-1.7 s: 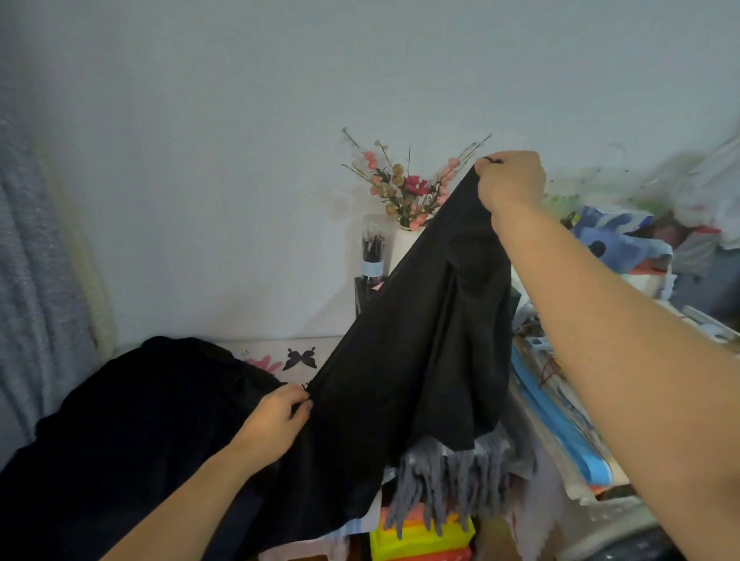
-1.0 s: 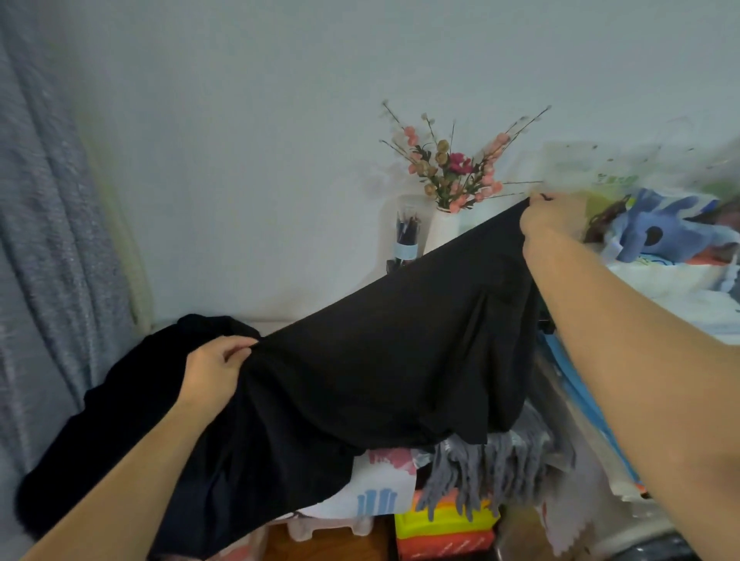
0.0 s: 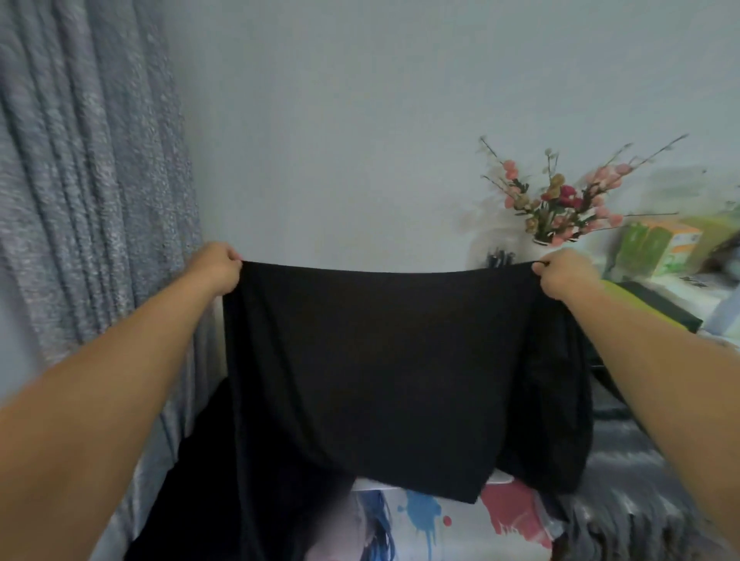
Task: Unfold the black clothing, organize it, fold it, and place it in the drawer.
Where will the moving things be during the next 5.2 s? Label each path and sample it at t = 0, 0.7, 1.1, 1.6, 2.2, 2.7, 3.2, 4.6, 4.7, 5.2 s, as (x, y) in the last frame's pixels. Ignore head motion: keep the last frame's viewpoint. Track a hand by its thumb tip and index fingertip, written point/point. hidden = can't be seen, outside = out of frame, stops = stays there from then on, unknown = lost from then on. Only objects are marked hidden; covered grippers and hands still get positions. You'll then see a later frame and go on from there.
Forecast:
black clothing: (370, 382) (361, 400) (416, 441) (382, 433) (337, 410) (395, 438) (356, 411) (373, 435) (371, 440) (367, 439)
left hand: (237, 262)/(242, 266) (318, 364)/(325, 362) (406, 467)/(414, 469) (458, 459)/(467, 458) (447, 413)/(457, 414) (406, 409)/(413, 402) (221, 342)/(228, 330) (348, 474)/(358, 482) (351, 488)/(348, 504) (337, 510)/(333, 529)
right hand: (536, 264)/(548, 273) (637, 324)/(639, 333) (652, 426)/(655, 429) (457, 466)/(442, 452) (475, 413)/(461, 401) (491, 349)/(478, 343) (522, 297)/(512, 292) (489, 282)/(481, 283) (489, 278)/(482, 278) (503, 266)/(496, 268)

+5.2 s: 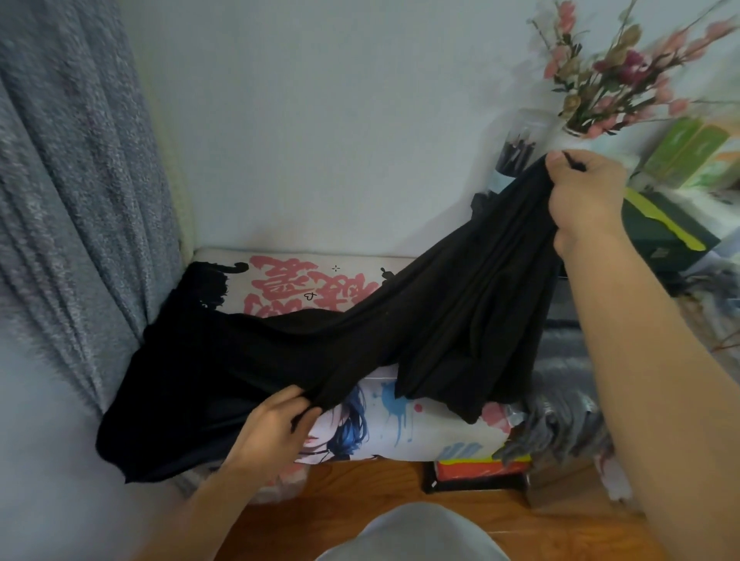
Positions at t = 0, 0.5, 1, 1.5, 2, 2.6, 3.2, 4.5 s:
black clothing: (353, 341) (354, 344) (355, 323) (419, 255) (375, 328) (382, 323) (397, 320) (356, 311)
left hand: (315, 405)/(310, 421) (182, 343)/(192, 330) (191, 250)/(190, 249) (195, 204)/(199, 196) (246, 382)/(247, 363) (430, 363)/(431, 345) (342, 373)/(346, 361) (390, 353)/(396, 348)
right hand: (548, 149)/(538, 151) (522, 271)/(519, 270) (540, 255)/(532, 258) (561, 264)/(559, 275) (540, 294)/(531, 291) (549, 291)/(537, 292) (591, 256)/(576, 253) (406, 349)/(406, 356)

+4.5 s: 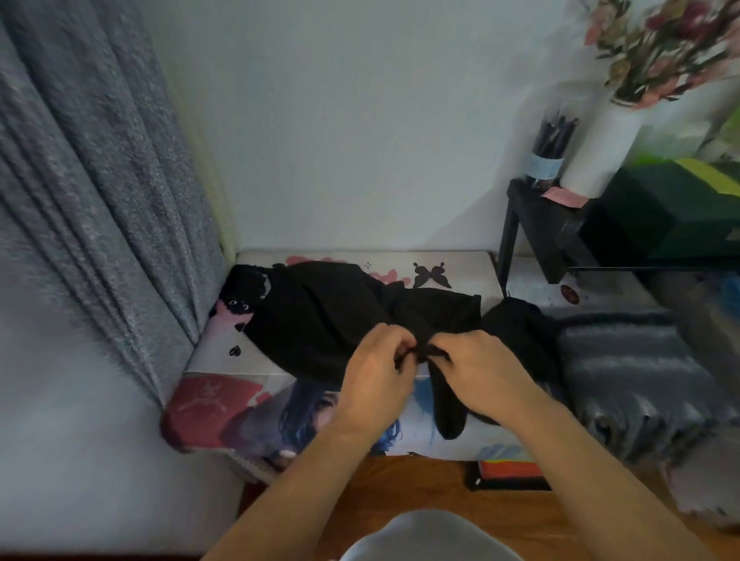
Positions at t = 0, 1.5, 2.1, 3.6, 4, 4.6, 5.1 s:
black clothing: (376, 312) (485, 370) (483, 367) (497, 330) (529, 355) (524, 356) (520, 363)
left hand: (412, 355)/(417, 350) (475, 322)/(460, 309) (459, 306)/(462, 301) (382, 316)/(402, 276) (482, 359)/(493, 344) (462, 374)/(459, 368) (465, 404)/(468, 402)
right hand: (428, 351)/(429, 357) (466, 292)/(477, 318) (488, 291)/(493, 315) (599, 200)/(582, 217) (589, 225)/(576, 245) (619, 214)/(597, 211) (620, 219)/(598, 218)

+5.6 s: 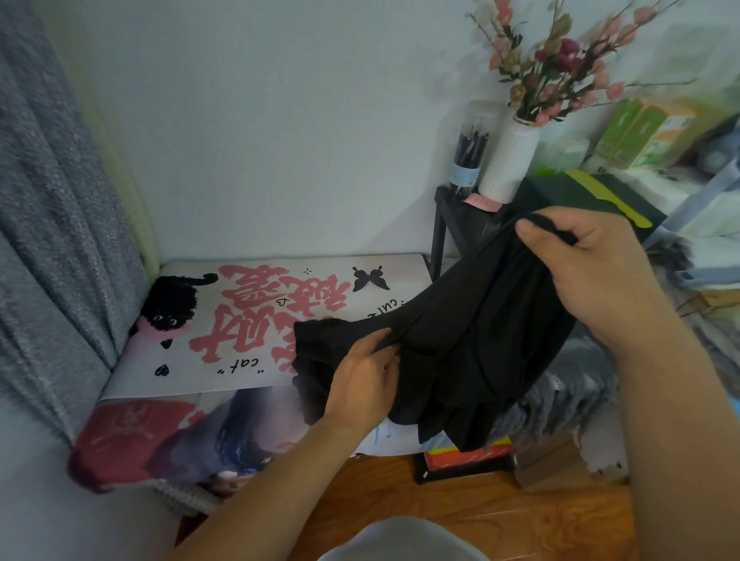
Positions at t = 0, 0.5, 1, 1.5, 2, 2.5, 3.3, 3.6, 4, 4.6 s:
black clothing: (457, 347) (460, 329) (443, 349) (425, 350) (424, 364) (410, 366) (375, 412) (358, 400) (336, 220) (260, 233)
left hand: (394, 356)/(399, 345) (319, 317)/(320, 318) (269, 401)/(272, 405) (243, 345)/(235, 332) (232, 335)/(227, 336) (204, 346)/(203, 343) (187, 480)/(189, 473) (128, 375)/(126, 369) (51, 58)/(68, 54) (77, 323)/(86, 315)
right hand: (519, 222)/(503, 225) (564, 201)/(546, 217) (555, 210)/(547, 222) (549, 276)/(545, 278) (515, 317)/(512, 314) (499, 332)/(493, 338) (454, 468)/(472, 478) (469, 412)/(476, 418) (491, 84)/(490, 115) (395, 264)/(413, 287)

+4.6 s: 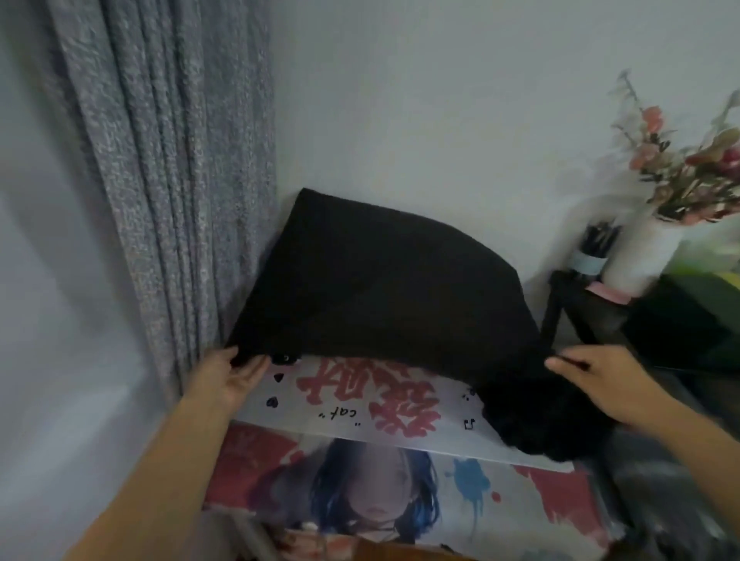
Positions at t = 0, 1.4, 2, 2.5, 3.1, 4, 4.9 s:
black clothing: (405, 301) (405, 349) (395, 413) (387, 421) (366, 425) (392, 376) (386, 422)
left hand: (241, 353)/(244, 347) (231, 336)/(236, 329) (220, 477)/(214, 491) (206, 477)/(208, 486) (218, 427)/(230, 429) (242, 398)/(249, 403) (269, 436)/(275, 432)
right hand: (544, 353)/(551, 378) (557, 375)/(556, 374) (505, 481)/(493, 472) (502, 516)/(500, 486) (437, 309)/(428, 301) (601, 79)/(582, 73) (532, 514)/(533, 514)

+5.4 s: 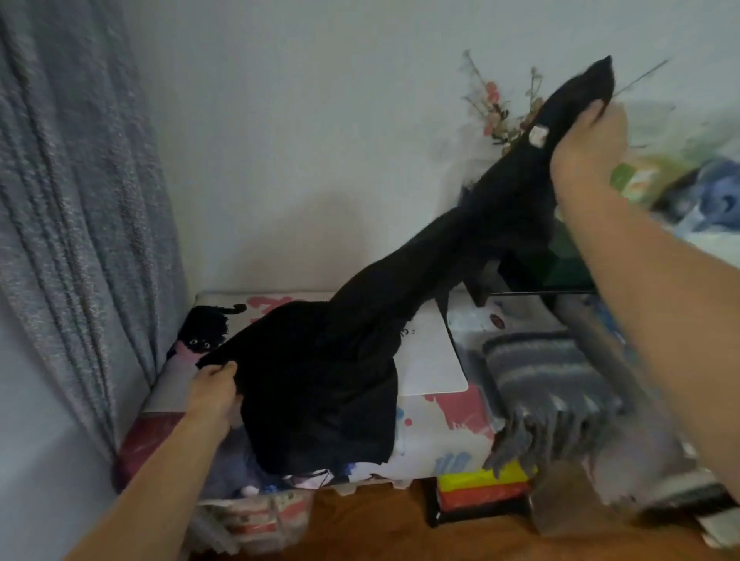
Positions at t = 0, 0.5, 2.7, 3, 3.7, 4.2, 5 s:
black clothing: (364, 330) (425, 361) (322, 350) (308, 362) (307, 358) (309, 365) (301, 351)
left hand: (231, 363)/(238, 370) (227, 352)/(216, 349) (201, 382)/(199, 386) (193, 376)/(188, 377) (223, 400)/(232, 390) (235, 412)/(243, 408) (257, 352)/(256, 328)
right hand: (600, 120)/(586, 126) (575, 179)/(569, 182) unknown

